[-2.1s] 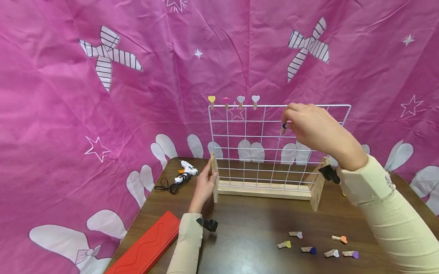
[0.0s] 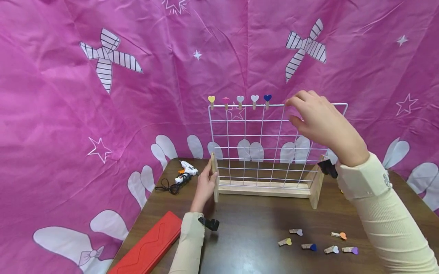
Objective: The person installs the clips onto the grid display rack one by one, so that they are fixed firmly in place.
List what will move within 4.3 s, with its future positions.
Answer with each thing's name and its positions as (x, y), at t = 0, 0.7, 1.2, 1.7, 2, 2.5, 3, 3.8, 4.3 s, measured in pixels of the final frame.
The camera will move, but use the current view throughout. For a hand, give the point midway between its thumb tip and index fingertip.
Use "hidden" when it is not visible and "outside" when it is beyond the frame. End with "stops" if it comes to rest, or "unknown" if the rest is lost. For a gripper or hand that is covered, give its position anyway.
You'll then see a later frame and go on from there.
pale grey heart clip: (296, 231) (296, 231) (296, 231) (296, 231) (296, 231) (297, 232) (297, 233) (300, 201) (301, 145)
right hand: (287, 113) (295, 166) (301, 202) (299, 225) (302, 233) (301, 236) (298, 235) (297, 199) (300, 142)

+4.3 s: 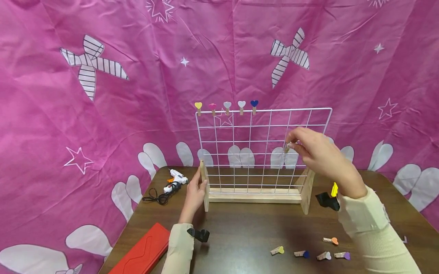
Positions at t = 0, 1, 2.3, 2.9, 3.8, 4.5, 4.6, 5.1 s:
pale grey heart clip: (288, 148) (269, 103) stops
yellow heart clip: (278, 250) (278, 250) (278, 250) (278, 250) (277, 249) (275, 247) (275, 246) (273, 232)
right hand: (288, 146) (271, 97) (290, 133) (285, 189) (275, 243) (276, 247) (277, 247) (275, 231)

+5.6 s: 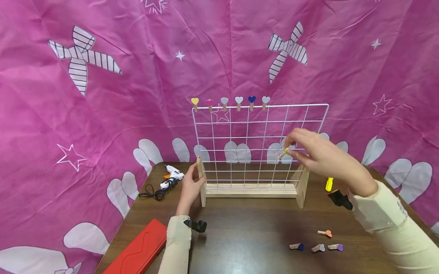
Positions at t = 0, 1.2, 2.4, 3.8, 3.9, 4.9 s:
yellow heart clip: (283, 153) (278, 102) stops
orange heart clip: (325, 233) (325, 233) (325, 233) (325, 233) (325, 233) (321, 223)
right hand: (285, 153) (280, 100) (318, 166) (328, 238) (329, 238) (323, 227)

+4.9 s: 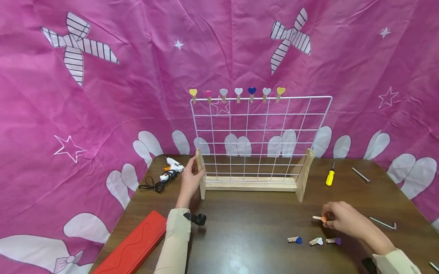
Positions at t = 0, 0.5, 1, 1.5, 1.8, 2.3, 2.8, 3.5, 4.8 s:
orange heart clip: (320, 218) (315, 216) (308, 214) (308, 187) (310, 155) (303, 105) (296, 92) stops
right hand: (322, 223) (319, 220) (311, 213) (311, 189) (312, 157) (306, 105) (297, 91) (304, 94) (332, 215)

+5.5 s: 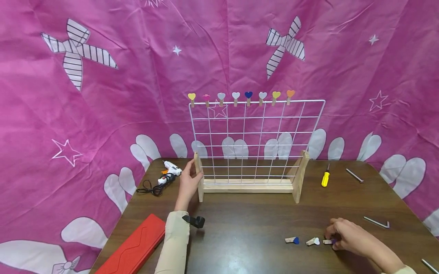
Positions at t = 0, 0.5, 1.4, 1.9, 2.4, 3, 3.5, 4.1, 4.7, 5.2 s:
purple heart clip: (330, 241) (328, 231) (329, 191) (332, 161) (322, 116) (306, 95) (300, 97) stops
right hand: (330, 246) (330, 236) (335, 194) (337, 164) (326, 113) (312, 91) (301, 94) (321, 119) (325, 174) (312, 220)

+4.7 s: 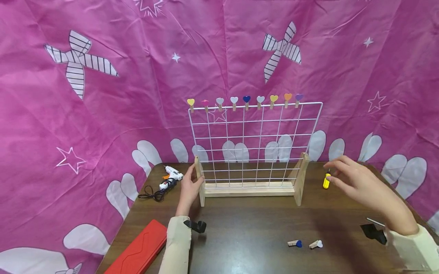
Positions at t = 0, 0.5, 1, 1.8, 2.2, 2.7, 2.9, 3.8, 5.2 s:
white heart clip: (316, 244) (316, 244) (316, 244) (316, 241) (320, 221) (326, 178) (324, 154) (311, 97) (310, 99)
right hand: (325, 176) (314, 221) (316, 242) (321, 243) (326, 222) (330, 179) (329, 153) (315, 92) (314, 161)

